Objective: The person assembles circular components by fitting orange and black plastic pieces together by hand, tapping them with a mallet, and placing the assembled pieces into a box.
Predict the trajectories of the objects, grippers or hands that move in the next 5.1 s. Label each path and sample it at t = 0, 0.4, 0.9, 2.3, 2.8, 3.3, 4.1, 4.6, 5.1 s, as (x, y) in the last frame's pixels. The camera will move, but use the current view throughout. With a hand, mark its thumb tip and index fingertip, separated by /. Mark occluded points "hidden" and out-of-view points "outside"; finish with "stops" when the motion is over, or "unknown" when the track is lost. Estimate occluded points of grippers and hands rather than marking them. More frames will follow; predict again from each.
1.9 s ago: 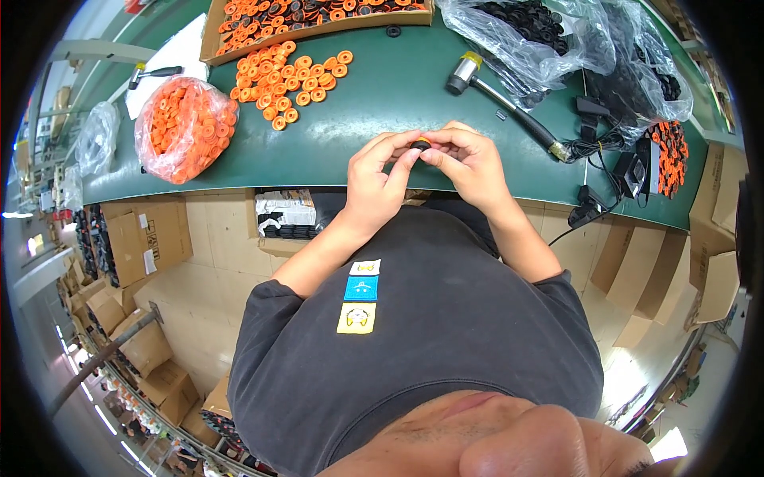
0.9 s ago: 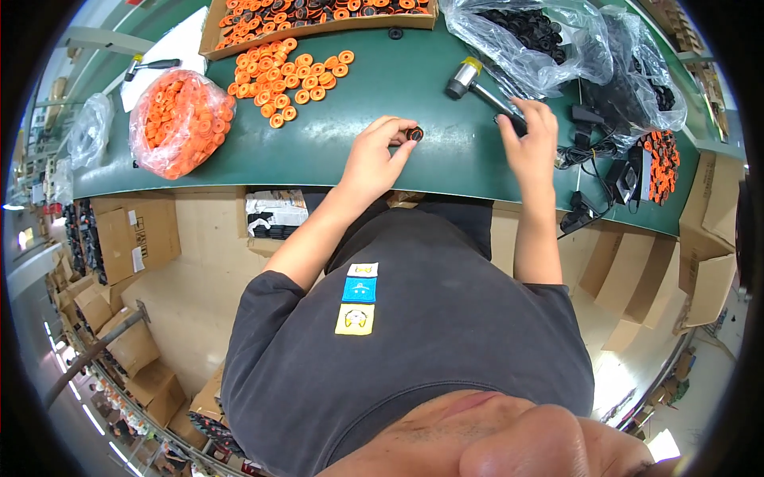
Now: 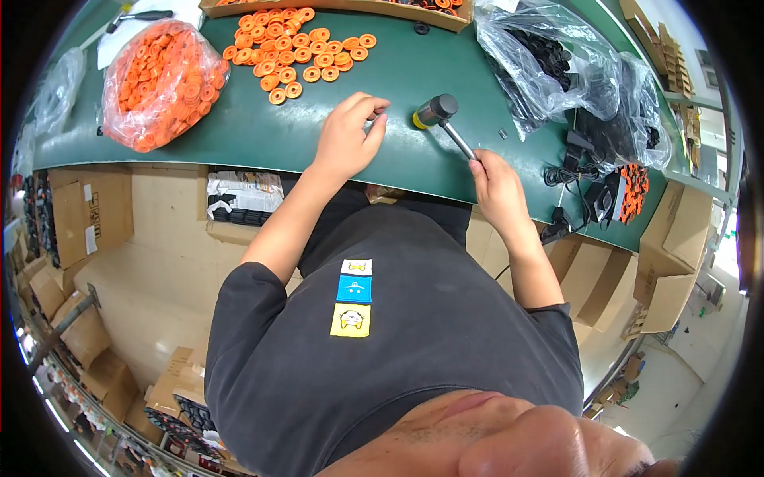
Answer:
mallet with black and yellow head: (466, 148) (461, 148) (462, 150) (502, 136) (504, 138) stops
assembled black and orange disc: hidden hidden hidden (421, 105) outside hidden hidden hidden hidden
orange plastic disc: (368, 41) (368, 41) (368, 41) (368, 41) (368, 41) (375, 59) (388, 95) (411, 116) (415, 121)
left hand: (382, 118)/(385, 107) (384, 120)/(388, 108) (384, 122)/(387, 108) (417, 114)/(424, 94) outside (376, 60)/(382, 51) (389, 102)/(391, 83) (406, 126)/(414, 106) (408, 131)/(417, 111)
right hand: (474, 162)/(474, 158) (471, 166)/(470, 142) (471, 168)/(468, 145) (501, 150)/(503, 138) (485, 155)/(484, 155) (467, 137)/(468, 129) (426, 115)/(428, 104) (419, 133)/(424, 107) (423, 137)/(428, 114)

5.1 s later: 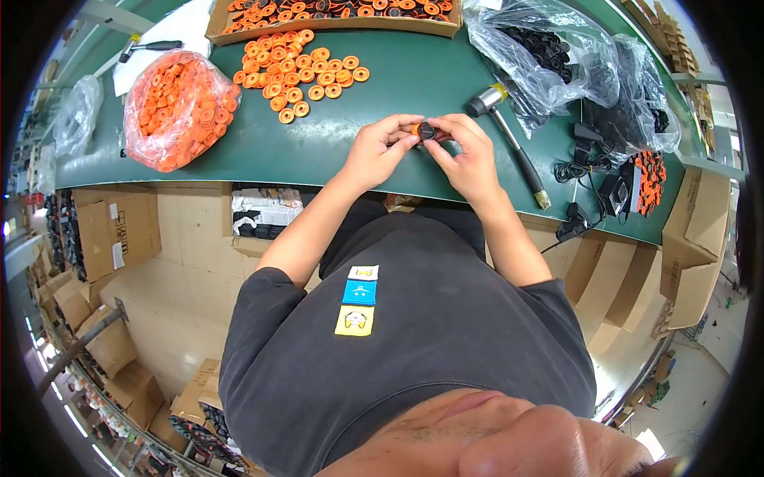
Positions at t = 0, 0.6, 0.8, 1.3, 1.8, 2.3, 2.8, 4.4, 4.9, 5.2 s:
right hand: (428, 144)/(430, 121) (424, 144)/(426, 124) (424, 144)/(425, 125) (421, 142)/(422, 122) (418, 141)/(420, 121) (418, 141)/(419, 120) (419, 142)/(417, 120) (417, 141)/(419, 127) (414, 140)/(414, 132) (472, 147)/(484, 122)

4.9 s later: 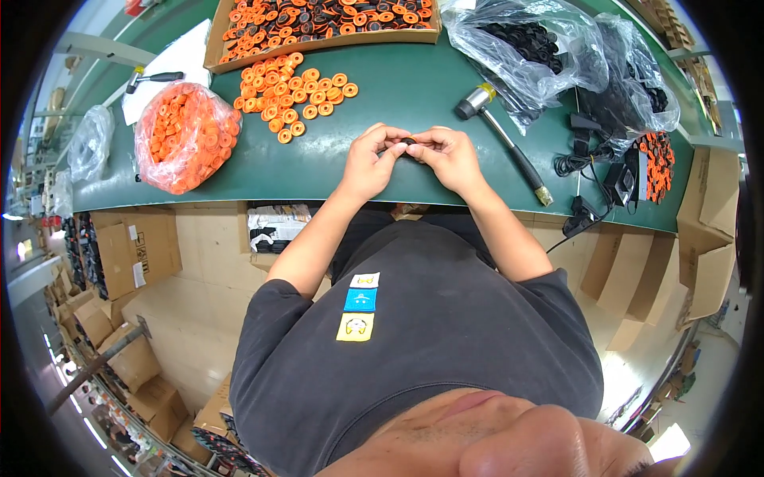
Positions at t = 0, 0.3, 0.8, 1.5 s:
mallet with black and yellow head: (505, 140) (505, 140) (483, 155) (455, 175)
left hand: (402, 147)/(405, 137) (411, 152)/(413, 142) (398, 141)/(398, 128) (396, 140)/(393, 119)
right hand: (409, 149)/(408, 140) (466, 150)/(476, 123) (493, 167)/(490, 161) (474, 194)/(469, 174)

